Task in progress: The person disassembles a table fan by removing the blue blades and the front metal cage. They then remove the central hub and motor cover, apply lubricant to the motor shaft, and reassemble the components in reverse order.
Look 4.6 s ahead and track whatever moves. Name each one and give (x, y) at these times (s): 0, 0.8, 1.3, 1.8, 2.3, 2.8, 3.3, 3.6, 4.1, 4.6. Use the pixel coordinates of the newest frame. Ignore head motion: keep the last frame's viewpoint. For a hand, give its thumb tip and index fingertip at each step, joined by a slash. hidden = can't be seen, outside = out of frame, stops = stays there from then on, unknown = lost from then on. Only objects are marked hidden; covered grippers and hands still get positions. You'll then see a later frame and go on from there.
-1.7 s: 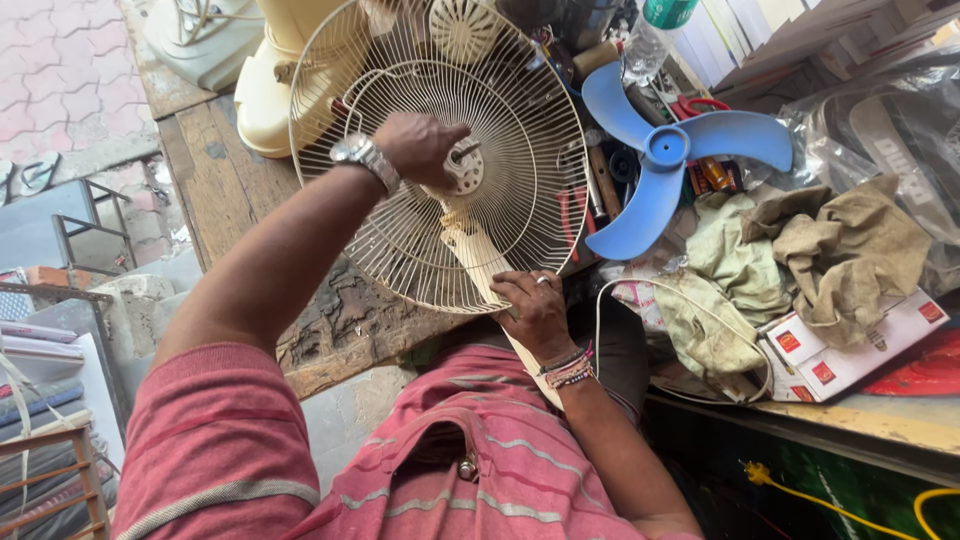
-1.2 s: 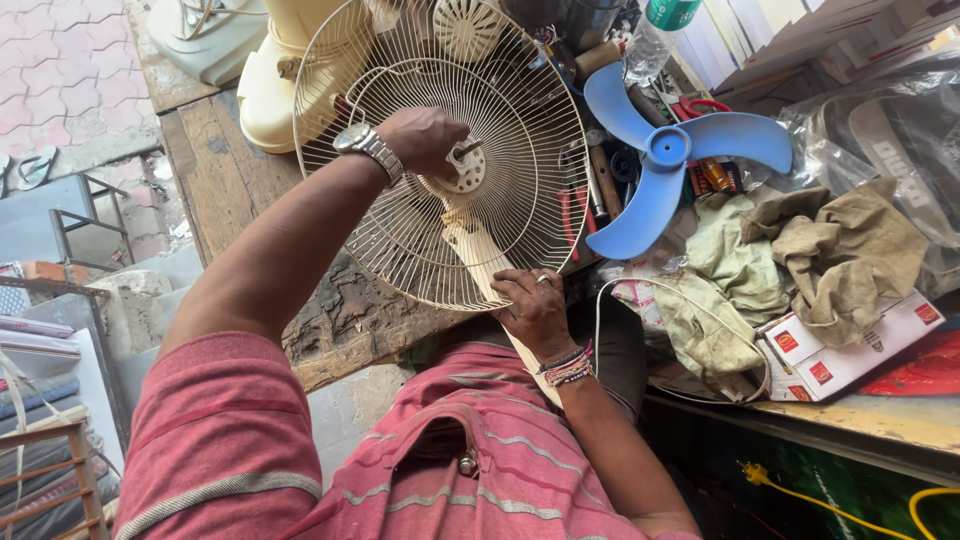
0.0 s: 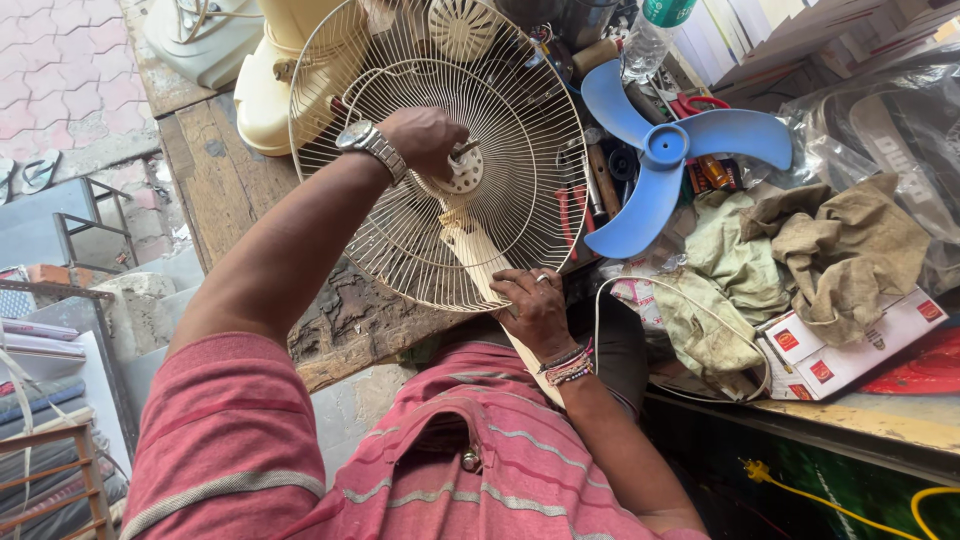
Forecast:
white plastic lock nut: (454, 159) (458, 154) (458, 157) (458, 156) (458, 160) (459, 155) (472, 147) stops
left hand: (458, 189)/(456, 149) (458, 186)/(460, 144) (464, 180)/(455, 138) (461, 181)/(458, 141) (452, 181)/(487, 129) (460, 165)/(462, 123) (422, 109)/(443, 89) (359, 141)/(295, 84) (352, 191)/(322, 137) (354, 184)/(319, 136)
right hand: (484, 308)/(493, 287) (485, 306)/(494, 285) (484, 306)/(495, 284) (484, 307)/(495, 284) (486, 308)/(495, 285) (488, 308)/(494, 287) (499, 307)/(496, 287) (508, 300)/(501, 298) (512, 296)/(506, 296) (524, 295)/(567, 248)

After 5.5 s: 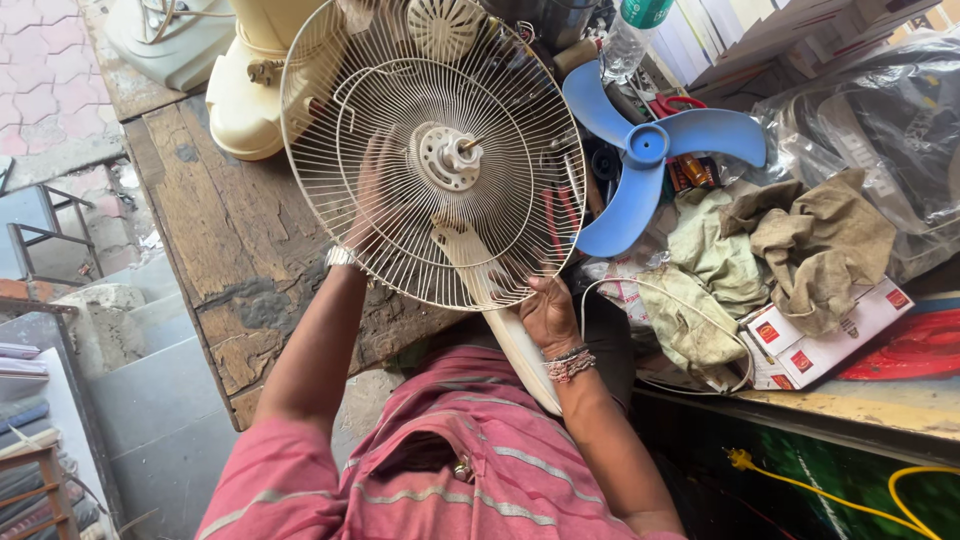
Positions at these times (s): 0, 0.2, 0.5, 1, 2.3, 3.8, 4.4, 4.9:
round wire fan guard: (438, 153) (443, 153) (423, 154) (500, 139) (436, 155) (468, 147) (462, 149) (459, 150)
white plastic lock nut: (461, 152) (461, 152) (461, 152) (543, 198) (567, 234) stops
left hand: (422, 194)/(392, 136) (422, 178)/(405, 124) (416, 198)/(402, 153) (423, 197)/(413, 162) (321, 38)/(331, 46) (388, 132)/(396, 145) (374, 116)/(415, 96) (377, 97)/(394, 78)
right hand: (532, 279)/(528, 248) (534, 280)/(525, 253) (523, 284)/(521, 246) (541, 298)/(551, 248) (533, 303)/(533, 246) (543, 292)/(544, 241) stops

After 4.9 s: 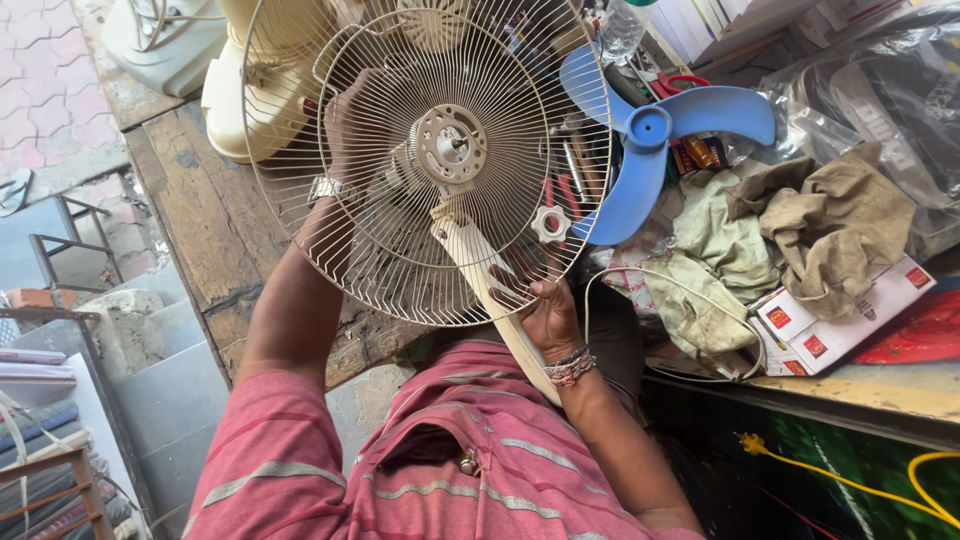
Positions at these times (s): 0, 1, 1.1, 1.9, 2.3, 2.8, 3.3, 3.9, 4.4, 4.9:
round wire fan guard: (442, 144) (458, 146) (455, 140) (426, 159) (432, 157) (443, 160) (436, 155) (455, 151) (453, 164) (456, 153)
left hand: (357, 95)/(374, 73) (345, 91)/(355, 102) (461, 150)/(463, 148) (467, 159)/(461, 156) (465, 162)/(462, 155) (482, 157)/(471, 159) (479, 147)/(464, 155) (494, 162)/(486, 161) unknown
right hand: (535, 286)/(534, 233) (534, 284)/(544, 238) (534, 282)/(545, 233) (534, 284)/(539, 236) (533, 282)/(541, 242) (538, 283)/(543, 246) (533, 281)/(547, 242) (539, 281)/(551, 237) (546, 286)/(552, 250) (556, 288)/(557, 244)

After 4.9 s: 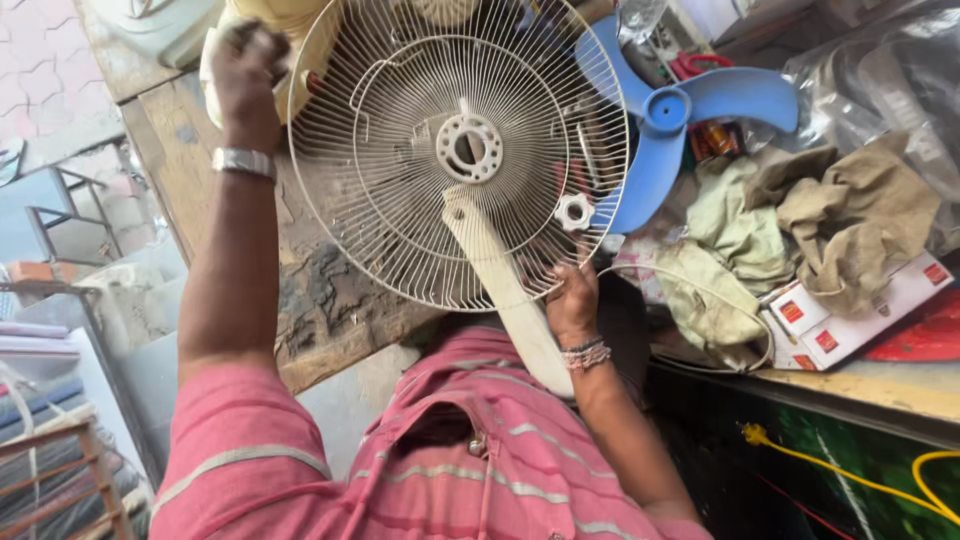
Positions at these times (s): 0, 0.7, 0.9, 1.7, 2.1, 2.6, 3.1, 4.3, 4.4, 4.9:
round wire fan guard: (465, 148) (471, 149) (469, 152) (455, 151) (445, 154) (450, 158) (457, 157) (456, 157) (445, 157) (457, 154)
white plastic lock nut: (574, 212) (575, 217) (575, 223) (565, 218) (557, 224) stops
left hand: (271, 53)/(267, 34) (380, 99)/(399, 104) (369, 121)/(385, 116) (360, 100)/(374, 65) (349, 86)/(370, 64) (352, 85)/(371, 67) (414, 148)/(407, 125) (409, 119)/(409, 95) (418, 109)/(414, 91) (420, 116)/(418, 100)
right hand: (564, 285)/(564, 241) (565, 283)/(565, 237) (561, 281)/(563, 237) (554, 283)/(558, 235) (547, 285)/(549, 237) (551, 283)/(554, 239) (549, 285)/(548, 245) stops

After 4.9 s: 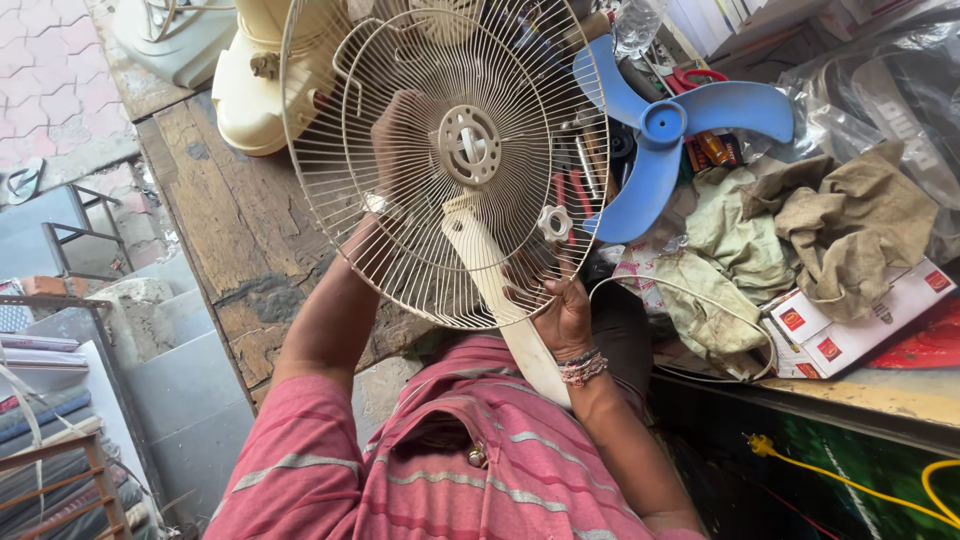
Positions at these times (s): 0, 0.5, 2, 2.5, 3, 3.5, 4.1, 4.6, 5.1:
round wire fan guard: (459, 147) (484, 133) (496, 137) (508, 134) (559, 119) (753, 157) (698, 161) stops
white plastic lock nut: (555, 222) (555, 225) (577, 225) (593, 226) (639, 227) (812, 274) (751, 249) stops
fan motor with white arm: (473, 240) (474, 240) (473, 247) (483, 250) (482, 255) (482, 260) (481, 251) (480, 253) (473, 251)
left hand: (422, 108)/(420, 91) (385, 117)/(388, 105) (200, 115)/(170, 96) (469, 233)/(454, 213) (485, 219)/(440, 197) (487, 216)/(436, 191) (486, 215)/(429, 193) (494, 145)/(468, 115) (445, 134)/(442, 111)
right hand: (549, 284)/(548, 236) (554, 283)/(547, 239) (558, 284)/(568, 235) (567, 285)/(583, 236) (601, 279)/(626, 244) (745, 310)/(801, 280) (724, 330)/(795, 327) (544, 366)/(564, 321) (574, 325)/(590, 293)

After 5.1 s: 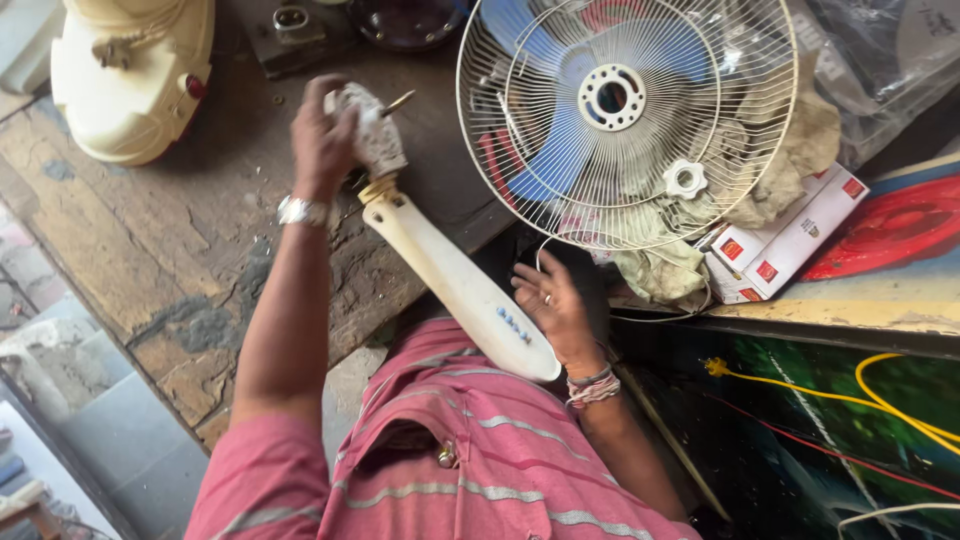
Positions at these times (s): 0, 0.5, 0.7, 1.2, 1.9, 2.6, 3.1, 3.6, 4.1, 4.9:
round wire fan guard: (618, 98) (613, 91) (636, 98) (718, 71) stops
white plastic lock nut: (684, 179) (679, 174) (702, 184) (731, 176) stops
fan motor with white arm: (410, 233) (374, 246) (370, 251) (369, 253) (362, 246) (353, 242) (378, 240) (346, 264) (367, 249) (366, 246)
oil bottle with red cap: hidden hidden hidden hidden hidden hidden (480, 65) (347, 193) stops
left hand: (349, 111)/(340, 86) (250, 163)/(234, 118) (241, 176)/(256, 132) (232, 167)/(249, 143) (241, 152)/(256, 133) (248, 138)/(262, 120) (266, 109)/(279, 89) (245, 132)/(250, 116) (271, 114)/(279, 102) (273, 113)/(283, 100)
right hand: (524, 290)/(537, 252) (596, 229)/(577, 217) (611, 247)/(602, 223) (651, 225)/(656, 202) outside outside (484, 74)/(510, 43) (350, 213)/(355, 179) (350, 203)/(352, 173) (352, 205)/(348, 179)

